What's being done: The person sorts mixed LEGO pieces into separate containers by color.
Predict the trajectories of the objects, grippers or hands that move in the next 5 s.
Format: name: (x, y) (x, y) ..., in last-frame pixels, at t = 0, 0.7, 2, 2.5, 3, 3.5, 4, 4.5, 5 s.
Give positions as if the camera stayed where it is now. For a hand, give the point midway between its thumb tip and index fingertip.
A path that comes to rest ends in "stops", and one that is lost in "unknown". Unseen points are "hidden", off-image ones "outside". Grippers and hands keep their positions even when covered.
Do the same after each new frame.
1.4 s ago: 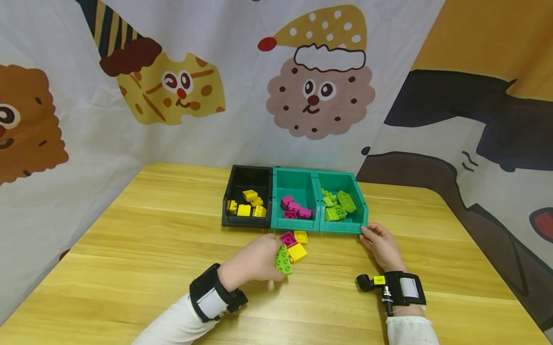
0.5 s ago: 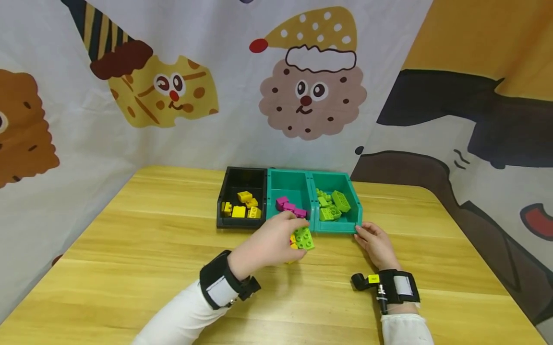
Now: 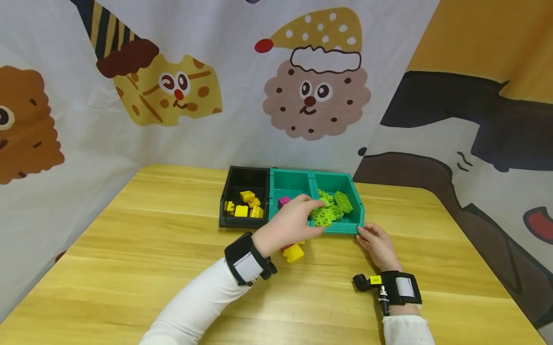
long lime green brick: (323, 217) (339, 206) (337, 211) (337, 212) (332, 210) stops
left hand: (329, 217) (344, 207) (340, 215) (342, 212) (333, 217) (316, 219) (308, 231) (302, 237) (296, 240)

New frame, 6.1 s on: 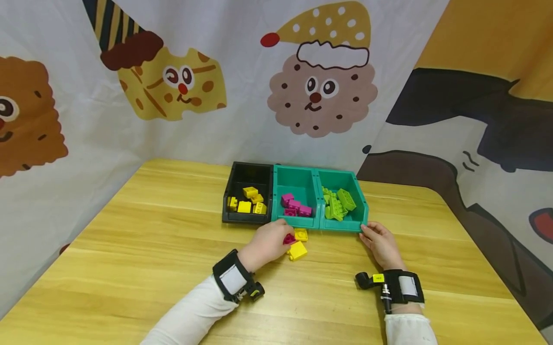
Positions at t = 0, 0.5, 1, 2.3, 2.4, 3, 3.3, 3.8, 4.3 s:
magenta brick: (289, 238) (287, 238) (287, 238) (299, 209) (299, 210) (297, 209) stops
left hand: (295, 243) (294, 243) (295, 243) (304, 210) (303, 211) (304, 212) (307, 212) (314, 228) (313, 242)

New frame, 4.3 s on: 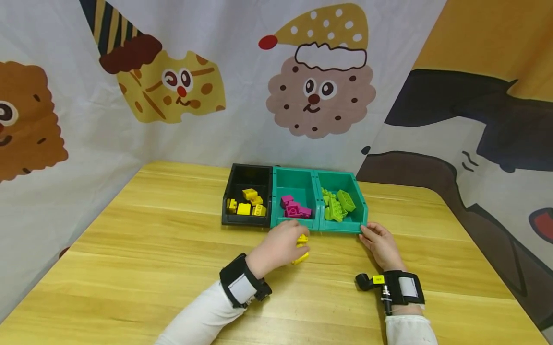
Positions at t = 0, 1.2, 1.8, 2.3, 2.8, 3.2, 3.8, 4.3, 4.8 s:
tall yellow brick: (302, 257) (304, 258) (304, 259) (301, 261) (300, 264) (298, 265) (279, 228) (256, 204) (255, 203)
left hand: (312, 244) (310, 266) (306, 264) (304, 266) (299, 270) (297, 268) (283, 230) (260, 204) (253, 205)

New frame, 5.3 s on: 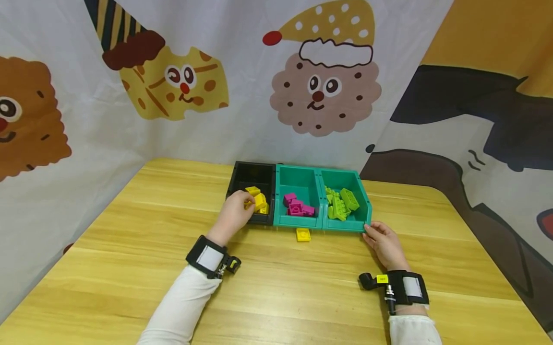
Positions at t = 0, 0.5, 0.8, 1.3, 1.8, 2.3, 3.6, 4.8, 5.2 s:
flat yellow brick: (303, 235) (303, 235) (303, 235) (303, 235) (303, 235) (305, 235) (300, 252) (295, 256) (284, 232)
left hand: (257, 205) (259, 205) (258, 203) (277, 202) (311, 243) (318, 256) (310, 257) (299, 259) (290, 237)

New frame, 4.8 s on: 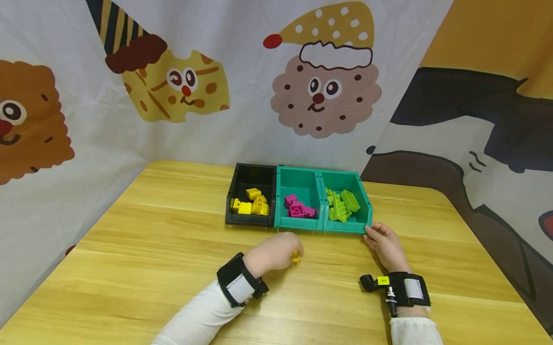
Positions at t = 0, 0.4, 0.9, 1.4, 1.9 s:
flat yellow brick: (296, 257) (285, 233) (263, 199) (258, 196) hidden
left hand: (299, 260) (291, 238) (269, 199) (259, 198) (257, 204)

